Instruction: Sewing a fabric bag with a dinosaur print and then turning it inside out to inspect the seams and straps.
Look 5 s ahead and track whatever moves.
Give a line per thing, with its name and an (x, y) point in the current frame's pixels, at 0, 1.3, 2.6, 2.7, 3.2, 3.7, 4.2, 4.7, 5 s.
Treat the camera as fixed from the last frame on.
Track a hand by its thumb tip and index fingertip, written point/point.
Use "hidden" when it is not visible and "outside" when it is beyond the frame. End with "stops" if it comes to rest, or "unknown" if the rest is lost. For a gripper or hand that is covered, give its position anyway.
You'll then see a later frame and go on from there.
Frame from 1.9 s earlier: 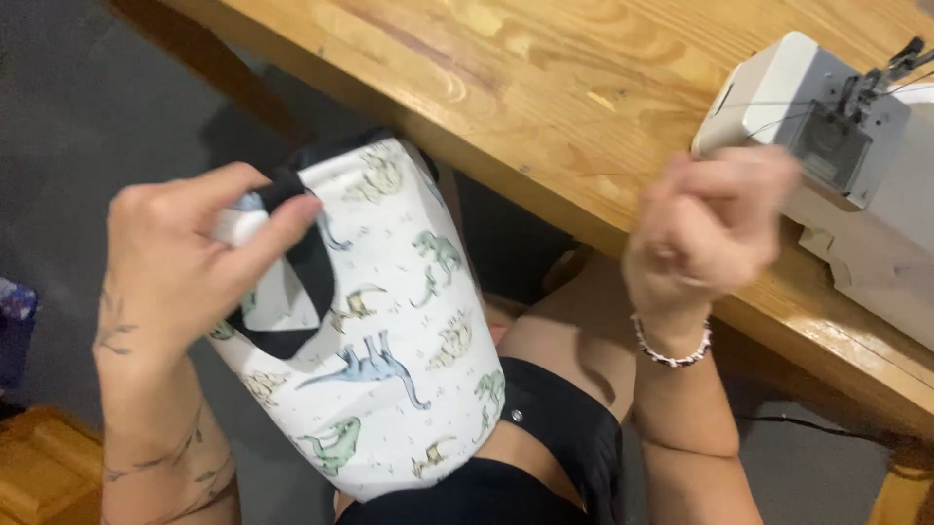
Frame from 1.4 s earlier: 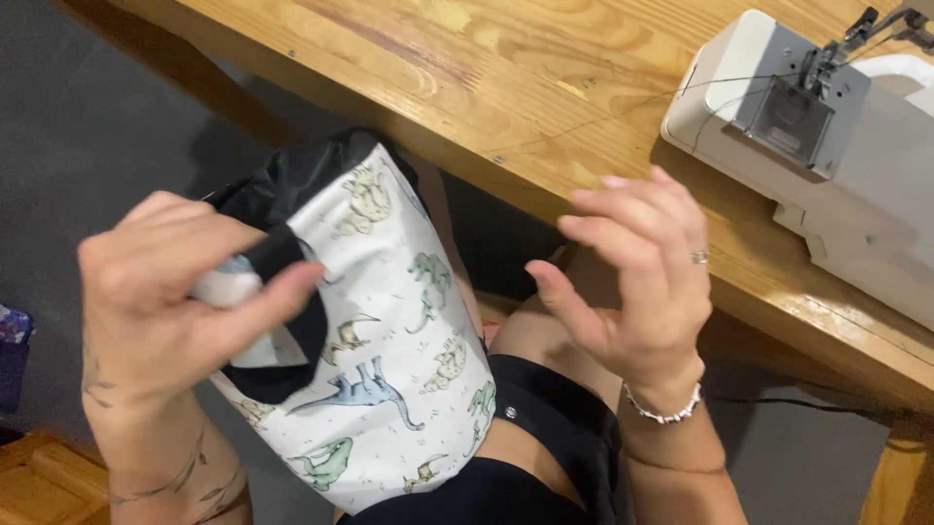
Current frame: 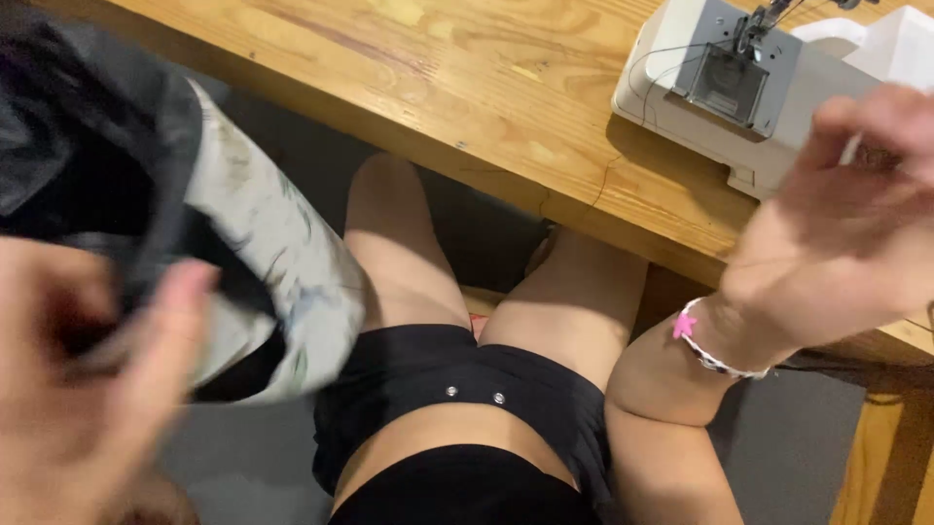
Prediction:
dinosaur print fabric bag with black lining: (182, 233) (268, 133) (268, 231) (267, 231) (277, 207) (273, 244) (241, 268) (263, 244) (311, 242)
left hand: (238, 290)/(194, 331) (499, 311)/(456, 286) (42, 215)/(138, 290) (127, 221)/(192, 281) (362, 269)/(327, 301) (310, 316)/(302, 317) (75, 341)/(107, 342) (283, 254)/(273, 147) (243, 280)/(262, 244)
right hand: (931, 188)/(871, 161) (527, 340)/(500, 369) (538, 261)/(531, 247) (486, 293)/(482, 218) (402, 318)/(396, 235) (372, 213)/(362, 220) (302, 178)/(284, 181) (288, 243)/(261, 132) (473, 176)/(469, 203)

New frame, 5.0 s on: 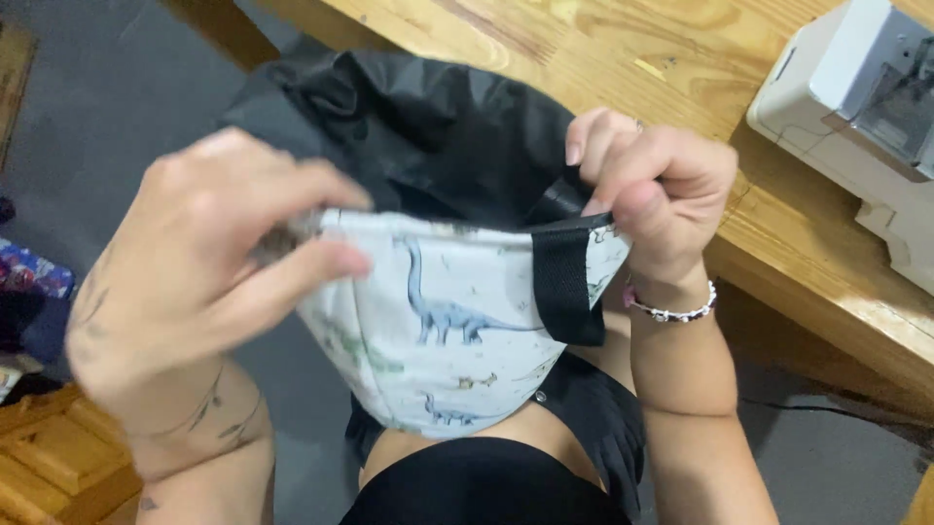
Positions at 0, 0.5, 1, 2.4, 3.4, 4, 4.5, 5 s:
dinosaur print fabric bag with black lining: (430, 241) (442, 257) (443, 255) (438, 247) (410, 248) (406, 256) (416, 258) (418, 244)
left hand: (370, 275)/(374, 233) (383, 286)/(344, 334) (367, 229)/(317, 323) (449, 316)/(436, 295) (351, 223)/(381, 233) (419, 261)/(341, 262) (354, 296)/(346, 301) (371, 283)/(353, 279)
right hand: (619, 194)/(591, 216) (611, 171)/(582, 198) (552, 228)/(544, 205) (476, 286)/(486, 325) (500, 237)/(540, 155) (475, 239)/(479, 220) (509, 247)/(495, 243) (518, 237)/(500, 235)

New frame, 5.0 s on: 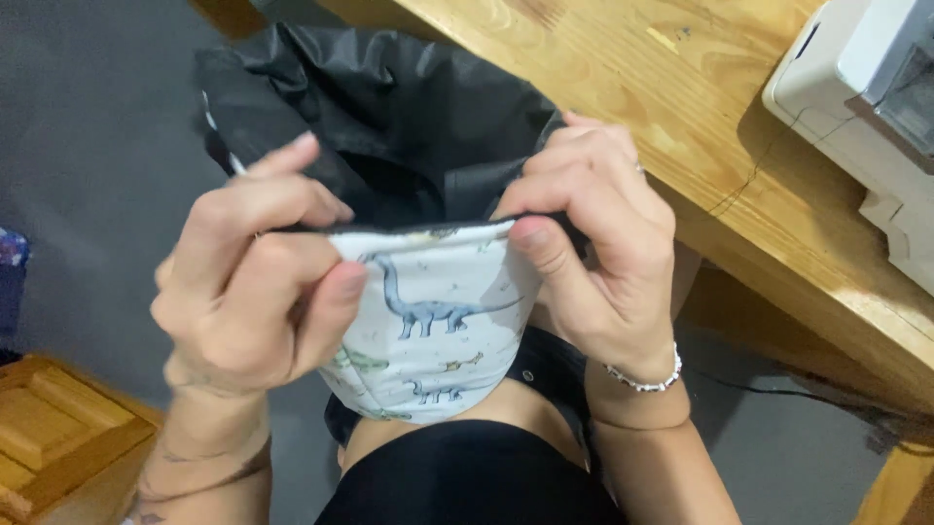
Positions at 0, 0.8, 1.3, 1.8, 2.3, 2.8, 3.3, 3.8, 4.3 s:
dinosaur print fabric bag with black lining: (409, 226) (415, 221) (429, 230) (427, 226) (438, 232) (442, 231) (437, 212) (450, 216) (446, 199)
left hand: (355, 269)/(334, 262) (427, 254)/(377, 244) (400, 280)/(402, 286) (374, 283)/(364, 279) (468, 277)/(386, 273) (449, 262)/(323, 296) (276, 201)/(224, 213) (508, 215)/(502, 195) (521, 249)/(516, 221)
right hand: (524, 224)/(501, 218) (543, 218)/(521, 209) (570, 233)/(545, 232) (572, 237)/(545, 238) (576, 229)/(556, 234) (601, 240)/(568, 244) (677, 219)/(625, 220) (634, 214)/(608, 168) (615, 211)/(614, 177)

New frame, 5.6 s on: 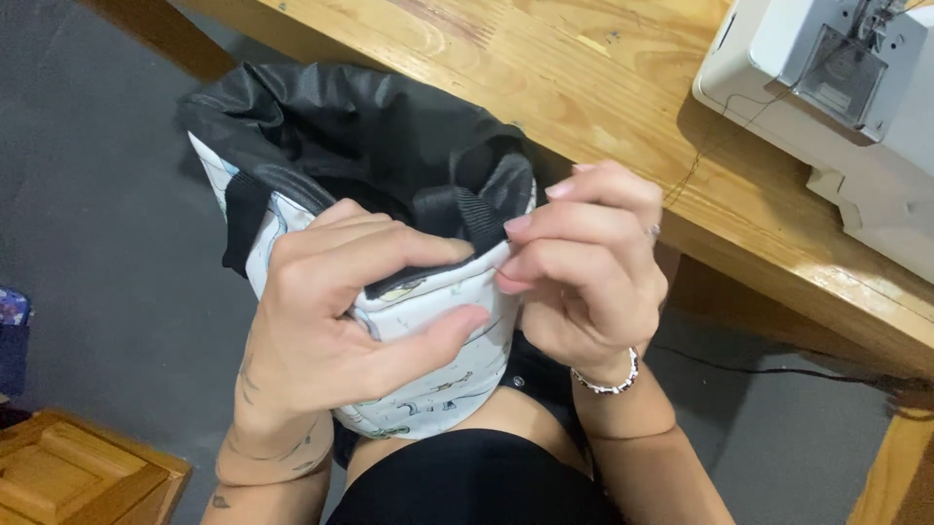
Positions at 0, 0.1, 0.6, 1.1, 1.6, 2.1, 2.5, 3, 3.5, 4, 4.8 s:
dinosaur print fabric bag with black lining: (379, 226) (374, 230) (376, 223) (380, 225) (379, 223) (389, 240) (398, 241) (422, 244) (419, 243) stops
left hand: (487, 314)/(465, 259) (492, 309)/(470, 266) (518, 310)/(486, 277) (490, 296)/(465, 275) (487, 278)/(440, 250) (354, 264)/(334, 321) (422, 302)/(407, 273) (424, 302)/(389, 325) (384, 256)/(300, 323) (356, 280)/(278, 329) (373, 277)/(295, 178)
right hand: (517, 260)/(514, 267) (537, 267)/(529, 284) (529, 332)/(537, 352) (700, 269)/(703, 266) (485, 283)/(468, 225) (513, 285)/(499, 294) (521, 278)/(510, 285) (509, 275)/(503, 288) (515, 273)/(509, 291) (535, 272)/(531, 294) (576, 223)/(558, 191)

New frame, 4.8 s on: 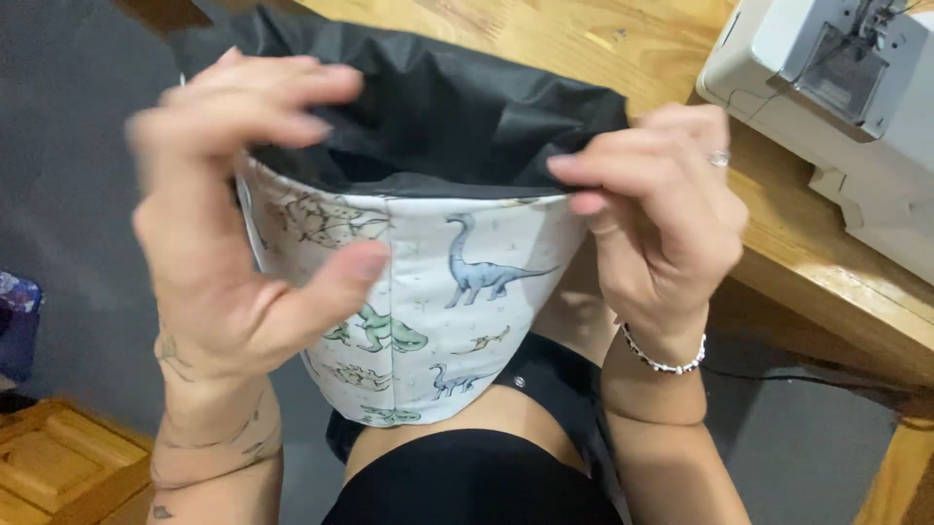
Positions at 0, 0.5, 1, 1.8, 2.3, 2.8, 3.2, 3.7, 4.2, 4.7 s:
dinosaur print fabric bag with black lining: (423, 219) (419, 201) (406, 183) (408, 172) (404, 179) (412, 203) (419, 201) (424, 199) (387, 217) (378, 210)
left hand: (383, 240)/(313, 141) (457, 181)/(444, 205) (447, 211)/(427, 255) (458, 223)/(462, 264) (473, 242)/(460, 258) (431, 205)/(429, 250) (430, 215)/(427, 253) (440, 224)/(436, 259) (336, 226)/(342, 264) (377, 235)/(351, 227)
right hand: (582, 198)/(565, 169) (535, 191)/(559, 148) (559, 204)/(545, 213) (493, 272)/(498, 254) (506, 253)/(498, 252) (591, 216)/(580, 221) (504, 221)/(520, 212) (576, 242)/(579, 252) (720, 204)/(727, 231) (556, 241)/(536, 205)

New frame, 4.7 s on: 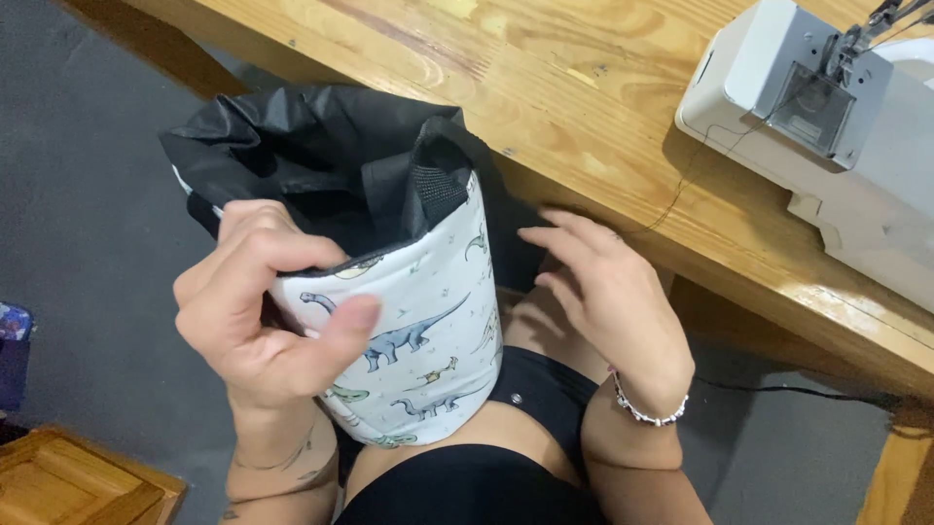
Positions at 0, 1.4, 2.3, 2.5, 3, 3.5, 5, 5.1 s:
dinosaur print fabric bag with black lining: (372, 255) (374, 258) (369, 257) (375, 244) (334, 241) (342, 234) (393, 267) (399, 259)
left hand: (371, 282)/(346, 271) (403, 116)/(407, 193) (384, 212)/(421, 133) (353, 283)/(408, 127) (232, 367)/(236, 316) (284, 328)/(289, 221) (470, 231)/(418, 240) (478, 230)/(419, 238)
right hand: (547, 268)/(526, 235) (499, 290)/(497, 272) (630, 217)/(603, 221) (608, 227)/(590, 231) (537, 232)/(534, 249) (523, 222)/(537, 234) (472, 310)/(488, 295) (489, 307)/(494, 308)

